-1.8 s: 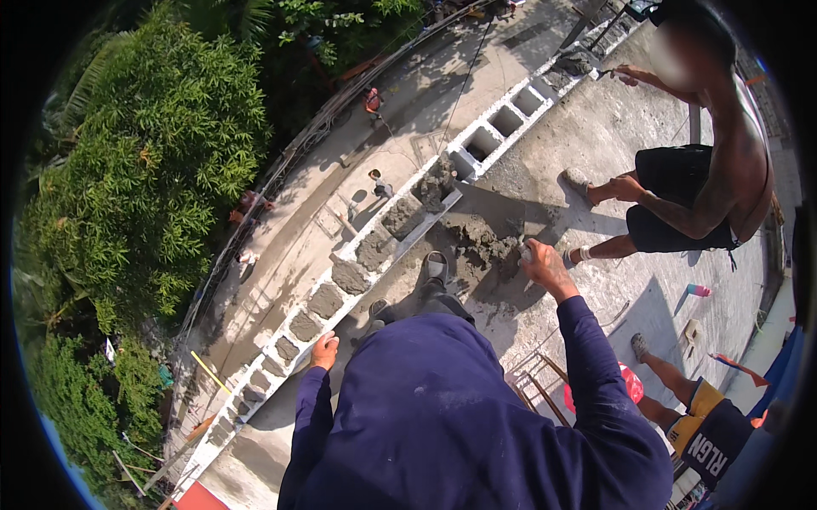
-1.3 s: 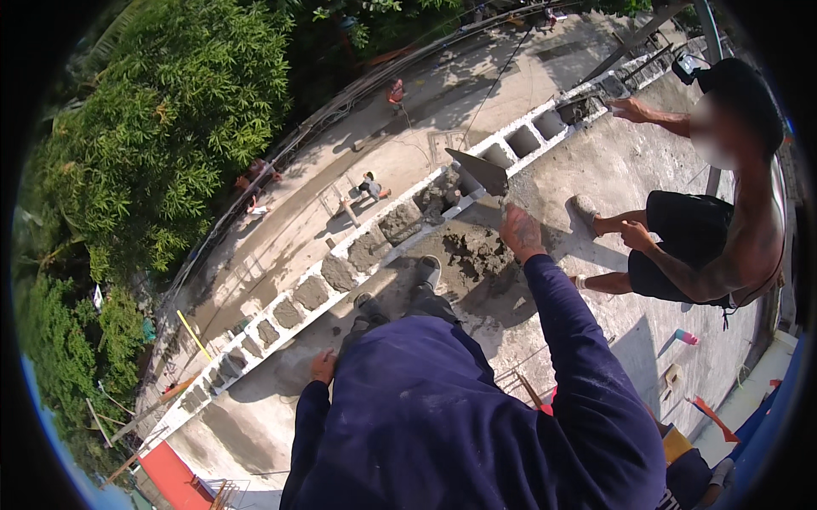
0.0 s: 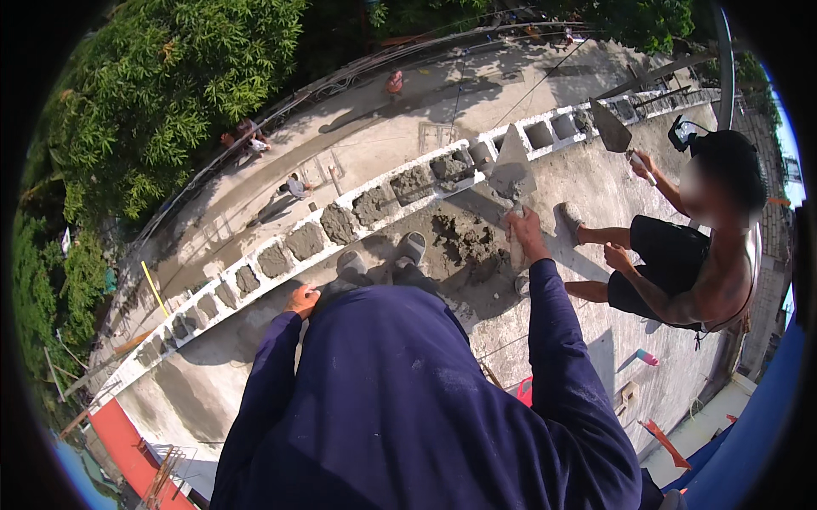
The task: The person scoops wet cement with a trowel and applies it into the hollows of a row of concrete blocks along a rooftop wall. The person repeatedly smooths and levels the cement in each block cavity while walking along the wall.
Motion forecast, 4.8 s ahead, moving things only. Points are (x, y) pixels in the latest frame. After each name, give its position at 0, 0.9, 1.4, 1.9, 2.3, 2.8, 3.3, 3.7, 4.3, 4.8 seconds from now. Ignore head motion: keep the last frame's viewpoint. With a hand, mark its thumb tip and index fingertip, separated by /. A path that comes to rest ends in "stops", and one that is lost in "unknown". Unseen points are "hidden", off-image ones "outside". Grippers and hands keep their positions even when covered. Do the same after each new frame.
pointed metal trowel with pale handle: (513, 178) (448, 221) (468, 190) (457, 204) (477, 196) (472, 240) (452, 330) (430, 288) (481, 278) (465, 325)
left hand: (315, 293)/(313, 285) (283, 298)/(281, 291) (289, 299)/(288, 293) (279, 298)/(277, 292) (285, 293)/(285, 287) (326, 326)/(324, 317) (335, 320)/(334, 304) (339, 318)/(337, 292) (341, 316)/(339, 291) (336, 335)/(336, 313)
right hand: (508, 216)/(508, 215) (424, 247)/(436, 247) (459, 232)/(461, 232) (460, 245)/(463, 248) (473, 239)/(475, 238) (457, 287)/(467, 276) (425, 341)/(424, 344) (414, 291)/(411, 292) (474, 275)/(473, 277) (452, 337)/(451, 340)

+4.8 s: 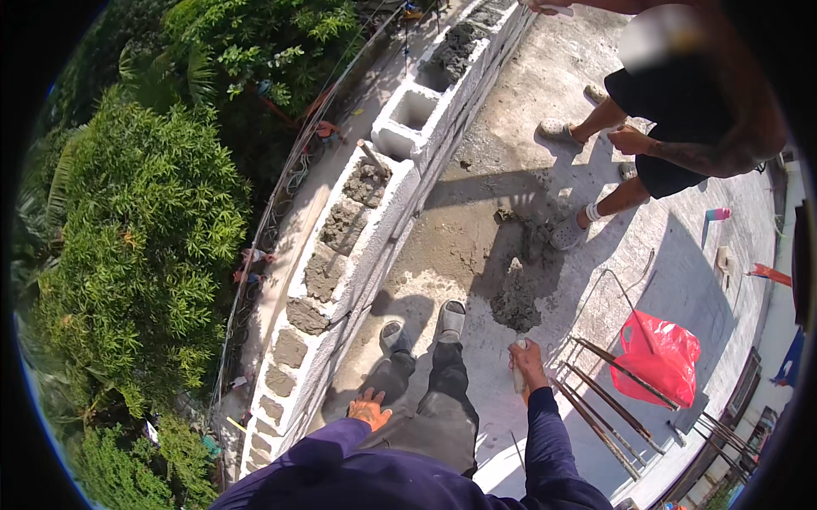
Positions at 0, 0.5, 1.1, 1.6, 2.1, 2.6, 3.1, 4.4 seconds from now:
pointed metal trowel with pale handle: (518, 325) (466, 221) (416, 161) (424, 154) (442, 99) (433, 129) (452, 127) (513, 281)
left hand: (390, 412)/(380, 391) (344, 395)/(336, 388) (363, 390)/(355, 385) (354, 400)/(348, 394) (349, 390)/(343, 384) (348, 382)/(342, 376) (351, 393)/(346, 385) (403, 398)/(389, 379)
right hand: (511, 346)/(514, 349) (459, 251)/(464, 253) (403, 193)/(417, 197) (455, 210)/(462, 201) (468, 143)/(475, 136) (454, 190)/(463, 176) (460, 201)/(472, 185) (506, 306)/(508, 303)

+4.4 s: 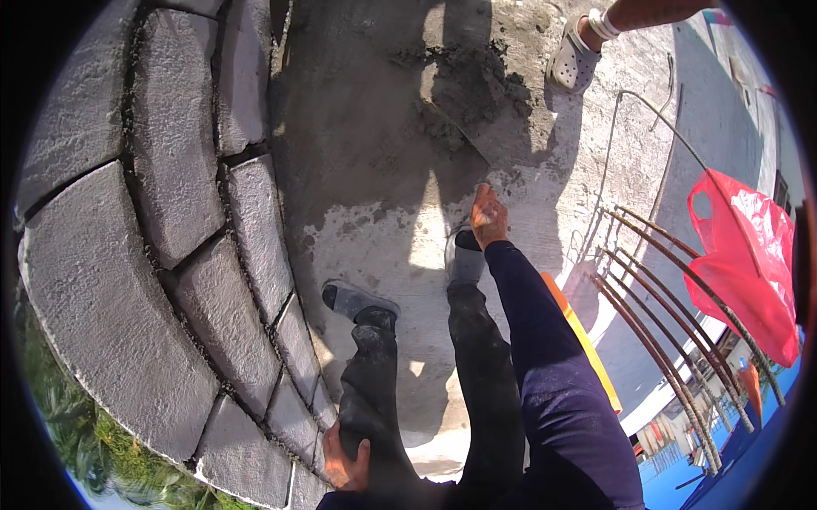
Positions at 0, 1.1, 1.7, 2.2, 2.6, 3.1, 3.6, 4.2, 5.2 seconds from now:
pointed metal trowel with pale handle: (477, 156) (492, 193) (422, 172) (176, 462) hidden hidden hidden hidden hidden
left hand: (367, 445)/(337, 427) (353, 446)/(323, 428) (378, 441)/(344, 424) (355, 467)/(333, 441) (325, 467)/(315, 452) (295, 462)/(292, 442) (307, 475)/(305, 456) (299, 469)/(299, 456) (263, 482)/(263, 469)
right hand: (482, 202)/(485, 195) (496, 220)/(496, 217) (441, 216)/(442, 212) outside (34, 280)/(52, 264) unknown

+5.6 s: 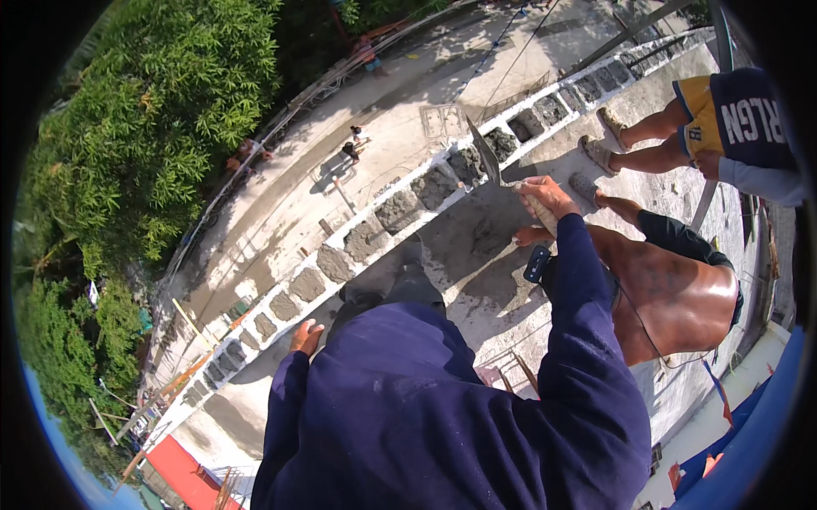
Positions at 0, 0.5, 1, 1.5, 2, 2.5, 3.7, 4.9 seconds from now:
pointed metal trowel with pale handle: (490, 166) (494, 167) (539, 184) (515, 192) (519, 189) (527, 176) (462, 330) (489, 272)
left hand: (321, 326)/(312, 319) (324, 322)/(315, 315) (325, 308)/(318, 302) (326, 326)/(319, 321) (327, 307)/(320, 301) (334, 309)/(328, 303) (335, 361)/(329, 346) (353, 367)/(339, 348)
right hand: (518, 189)/(520, 195) (518, 184)/(521, 193) (520, 216)/(526, 216) (495, 215)/(503, 224) (528, 228)/(530, 226) (532, 210)/(536, 207) (443, 349)/(447, 348) (487, 288)/(496, 283)

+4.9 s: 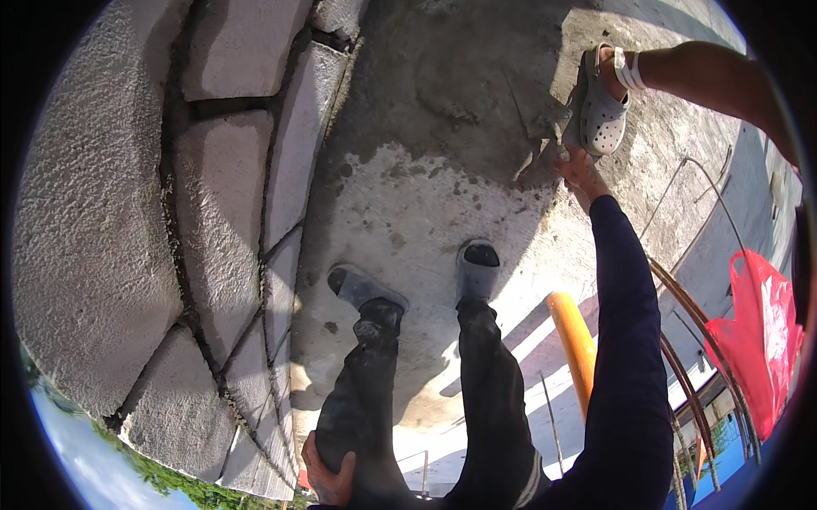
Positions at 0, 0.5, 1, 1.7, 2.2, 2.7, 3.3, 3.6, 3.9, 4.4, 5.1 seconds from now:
pointed metal trowel with pale handle: (541, 127) (388, 241) (364, 440) outside (249, 507) (251, 481) (244, 479) (245, 486) (270, 496) (270, 501) (245, 468)
left hand: (353, 458)/(314, 435) (376, 459)/(334, 438) (411, 487)/(395, 465) (397, 502)/(402, 494) (424, 475)/(429, 468) (410, 497)/(416, 490) outside/(355, 505) (362, 498)/(364, 493) (336, 500)/(337, 495) (318, 492)/(319, 487) (337, 506)/(341, 501)
right hand: (554, 160)/(565, 143) (444, 255)/(433, 228) (469, 490)/(473, 449) outside (254, 508)/(252, 501) (260, 484)/(249, 477) (267, 489)/(257, 482) (262, 495)/(262, 490) (282, 503)/(284, 502) outside/(281, 508) (246, 473)/(248, 470)

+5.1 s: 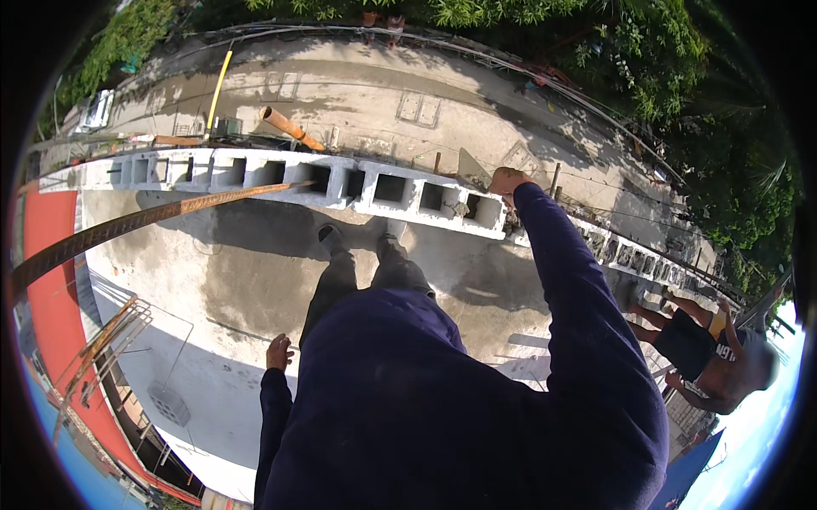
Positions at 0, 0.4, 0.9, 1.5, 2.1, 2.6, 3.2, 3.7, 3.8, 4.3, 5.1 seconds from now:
pointed metal trowel with pale handle: (476, 172) (502, 144) (485, 207) (496, 200) (484, 196) (482, 186) (486, 211) (475, 203) (461, 198) (457, 226) (503, 249)
left hand: (286, 336)/(285, 332) (294, 325)/(293, 317) (264, 269)/(264, 262) (272, 288)/(271, 280) (286, 308)/(282, 298) (287, 312)/(284, 302) (283, 266)/(280, 259) (307, 278)/(303, 271) (301, 276)/(299, 270) (247, 288)/(247, 282) (278, 266)/(280, 261)
right hand: (492, 185)/(492, 188) (505, 189)/(506, 191) (491, 251)/(495, 249) (498, 253)/(508, 243) (476, 220)/(484, 214) (485, 207)/(491, 205) (489, 265)/(497, 249) (462, 254)/(473, 241) (455, 255)/(466, 243) (418, 259)/(434, 255) (463, 277)/(474, 278)

